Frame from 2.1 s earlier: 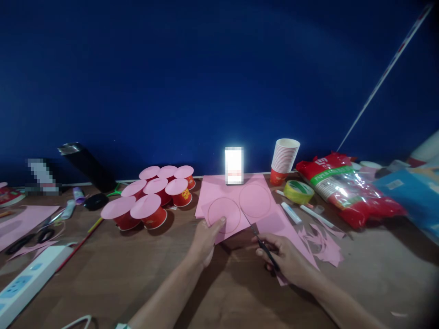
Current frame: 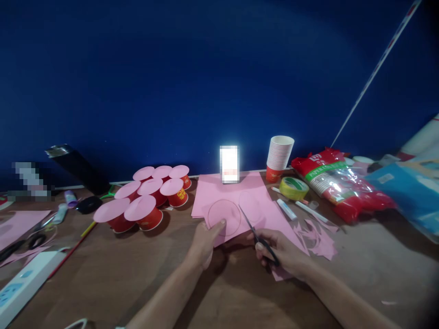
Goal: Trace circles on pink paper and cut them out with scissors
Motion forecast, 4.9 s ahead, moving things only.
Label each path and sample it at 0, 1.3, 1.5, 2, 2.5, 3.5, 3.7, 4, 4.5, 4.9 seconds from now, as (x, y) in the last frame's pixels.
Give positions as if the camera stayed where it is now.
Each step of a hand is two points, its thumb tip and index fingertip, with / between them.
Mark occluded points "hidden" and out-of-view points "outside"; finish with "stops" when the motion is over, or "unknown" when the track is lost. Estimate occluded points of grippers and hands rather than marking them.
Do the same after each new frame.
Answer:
black-handled scissors: (258, 239) (259, 237) (259, 236) (260, 237) (260, 236) (261, 233) (261, 233) (260, 233) (292, 205) (291, 206)
pink paper with traced circle: (233, 215) (232, 221) (232, 222) (232, 222) (233, 226) (236, 230) (236, 230) (235, 230) (256, 234) (270, 238)
left hand: (226, 219)/(226, 216) (234, 225)/(234, 221) (234, 224)/(234, 221) (234, 224)/(234, 221) (237, 227)/(238, 225) (240, 231)/(241, 226) (240, 231)/(241, 226) (239, 229)/(239, 224) (258, 236)/(255, 229) (258, 216)/(253, 207)
right hand: (255, 243)/(251, 242) (253, 240)/(254, 245) (253, 240)/(253, 245) (253, 240)/(256, 247) (254, 238)/(255, 242) (255, 236)/(258, 243) (254, 236)/(258, 243) (255, 236)/(257, 241) (285, 204)/(281, 204) (283, 206)/(283, 203)

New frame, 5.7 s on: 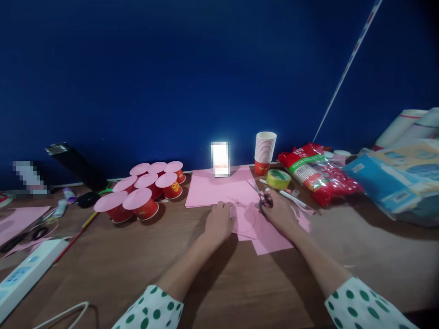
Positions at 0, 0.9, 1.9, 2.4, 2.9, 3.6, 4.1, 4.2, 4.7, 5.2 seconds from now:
black-handled scissors: (261, 196) (255, 196) (247, 201) (245, 202) (246, 200) (247, 201) (246, 198) (247, 197) (226, 202) (230, 200)
pink paper with traced circle: (245, 221) (219, 228) (221, 230) (221, 230) (220, 229) stops
pink paper piece with traced circle: (251, 217) (217, 211) (218, 210) (218, 210) (217, 209) hidden hidden hidden hidden hidden
left hand: (232, 217)/(233, 208) (203, 210)/(207, 207) (210, 215)/(211, 207) (210, 215)/(211, 207) (209, 213)/(211, 207) (206, 211)/(210, 208) (207, 211)/(210, 208) (205, 211)/(209, 210) (201, 209)/(205, 205) (205, 210)/(209, 204)
right hand: (262, 203)/(264, 195) (259, 205)/(257, 193) (252, 209)/(249, 197) (251, 208)/(248, 197) (252, 207)/(248, 197) (251, 208)/(248, 197) (251, 208)/(249, 196) (249, 205)/(248, 194) (225, 208)/(225, 204) (228, 205)/(229, 201)

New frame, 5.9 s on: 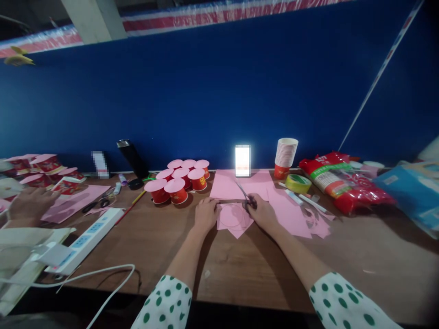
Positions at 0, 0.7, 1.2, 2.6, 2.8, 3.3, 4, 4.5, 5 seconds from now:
black-handled scissors: (246, 196) (246, 197) (245, 197) (255, 195) (258, 193) (266, 194) (268, 195) (268, 193) (261, 193)
pink paper with traced circle: (234, 217) (233, 217) (233, 216) (235, 197) (237, 201) (248, 196) (248, 196) (246, 195) (240, 204)
pink paper piece with traced circle: hidden hidden hidden (238, 226) (238, 226) (238, 226) (230, 219) (197, 209) (197, 209)
left hand: (218, 206)/(219, 203) (218, 207)/(218, 205) (219, 208)/(219, 205) (222, 197)/(220, 197) (225, 199)/(223, 198) (222, 200)/(221, 194) (217, 223)/(220, 215) (232, 201)/(230, 200) (240, 206)/(237, 201)
right hand: (247, 204)/(246, 197) (246, 204)/(246, 197) (247, 205)/(246, 197) (252, 198)/(252, 191) (253, 196)/(254, 189) (260, 194)/(263, 188) (262, 193)/(265, 188) (261, 193)/(263, 188) (254, 199)/(257, 191)

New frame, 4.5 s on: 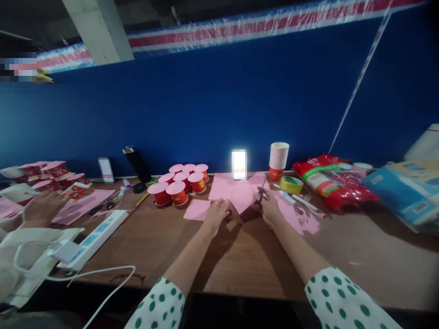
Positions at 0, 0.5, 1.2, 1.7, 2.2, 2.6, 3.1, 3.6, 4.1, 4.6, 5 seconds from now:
black-handled scissors: (262, 193) (256, 193) (250, 198) (239, 209) stops
pink paper with traced circle: (242, 196) (236, 203) (227, 199) (221, 197) stops
left hand: (228, 200)/(227, 200) (235, 204)/(233, 201) (228, 201)/(225, 204) (222, 198)/(218, 209) (224, 200)/(220, 210) (224, 199)/(220, 210) (224, 199)/(222, 207) (225, 200)/(222, 205) stops
right hand: (255, 193)/(258, 188) (249, 198)/(252, 191) (243, 201)/(245, 197) (235, 214)/(235, 210) stops

